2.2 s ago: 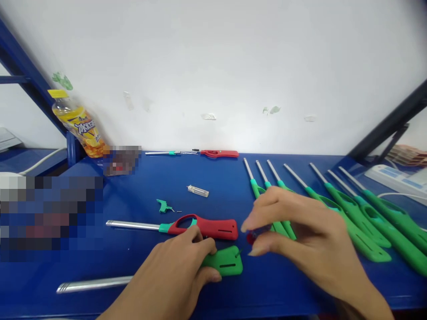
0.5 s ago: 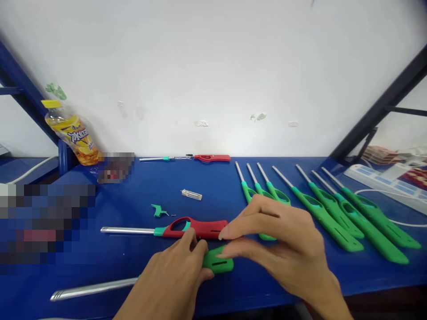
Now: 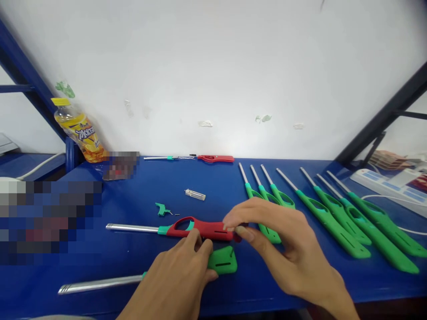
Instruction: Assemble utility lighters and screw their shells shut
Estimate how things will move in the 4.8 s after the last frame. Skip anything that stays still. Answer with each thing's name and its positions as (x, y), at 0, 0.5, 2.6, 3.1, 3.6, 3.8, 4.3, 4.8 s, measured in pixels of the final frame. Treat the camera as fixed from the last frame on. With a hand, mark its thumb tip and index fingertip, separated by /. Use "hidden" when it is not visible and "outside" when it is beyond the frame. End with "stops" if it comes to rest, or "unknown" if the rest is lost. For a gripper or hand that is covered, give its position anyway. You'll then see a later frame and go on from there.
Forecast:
green utility lighter: (208, 262) (210, 262) (324, 237) stops
red utility lighter: (189, 228) (189, 228) (184, 230) (188, 239) (184, 250) (182, 248) (184, 260) (188, 257)
small red-handled screwdriver: (238, 235) (246, 229) hidden hidden hidden (219, 197) (187, 201) (189, 195)
left hand: (201, 265)/(208, 258) (203, 268)/(210, 255) (186, 231)/(193, 218) (186, 240)/(199, 231) (181, 251)/(200, 238) (181, 256)/(200, 239) (185, 273)/(204, 238) (175, 269)/(201, 246)
right hand: (238, 229)/(226, 232) (230, 237)/(231, 239) (351, 279)/(326, 248) (345, 264)/(343, 273) unknown

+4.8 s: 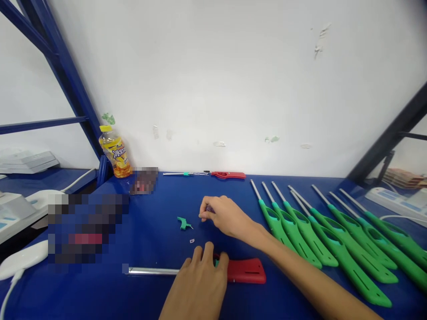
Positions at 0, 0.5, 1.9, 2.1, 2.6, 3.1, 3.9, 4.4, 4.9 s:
small red-handled screwdriver: (208, 210) (280, 240) (292, 295) (291, 297) (294, 306) (294, 307) (296, 305) (364, 257) (310, 232)
left hand: (200, 283)/(220, 262) (192, 289)/(225, 255) (185, 282)/(222, 255) (186, 280)/(222, 253) (185, 279)/(224, 252) (186, 279)/(223, 253) (191, 286)/(222, 256) (208, 288)/(224, 254) (210, 288)/(224, 254)
right hand: (197, 217)/(200, 213) (253, 232)/(246, 229) (273, 272)/(255, 264) (276, 273)/(254, 259) (272, 277)/(259, 275) (270, 278)/(260, 277) (265, 276)/(258, 277) (344, 219)/(364, 285) (298, 196)/(317, 247)

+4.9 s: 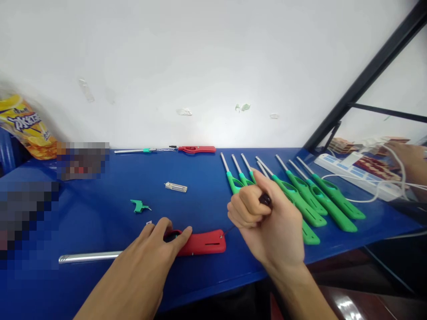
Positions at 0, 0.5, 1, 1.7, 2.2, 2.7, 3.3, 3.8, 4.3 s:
small red-handled screwdriver: (265, 201) (252, 205) (230, 210) (228, 199) (227, 196) (228, 200) (232, 200) (229, 198) (228, 200)
left hand: (169, 267)/(188, 231) (167, 265)/(187, 231) (164, 259)/(187, 230) (159, 248)/(190, 224) (164, 244)/(189, 221) (149, 255)/(191, 221) (154, 253)/(190, 222) (163, 243)/(191, 222) unknown
right hand: (256, 163)/(271, 214) (237, 170)/(258, 214) (231, 182)/(219, 220) (215, 192)/(203, 182) (221, 189)/(209, 177) (232, 188)/(213, 180) (233, 187)/(223, 186) (231, 186)/(215, 181) (226, 195)/(215, 190)

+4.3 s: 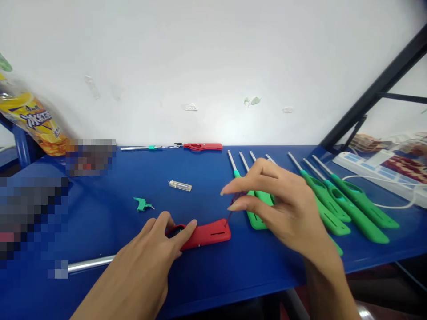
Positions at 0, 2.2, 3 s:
right hand: (232, 197)/(220, 191) (242, 191)/(211, 185) (233, 192)/(212, 176)

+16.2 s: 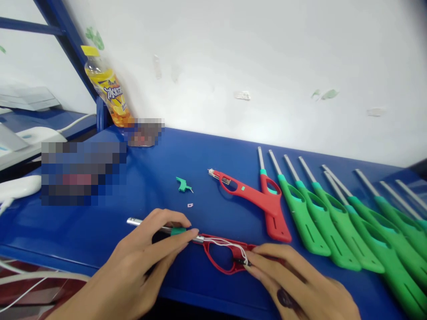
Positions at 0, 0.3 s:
left hand: (177, 238)/(201, 233) (164, 238)/(203, 243)

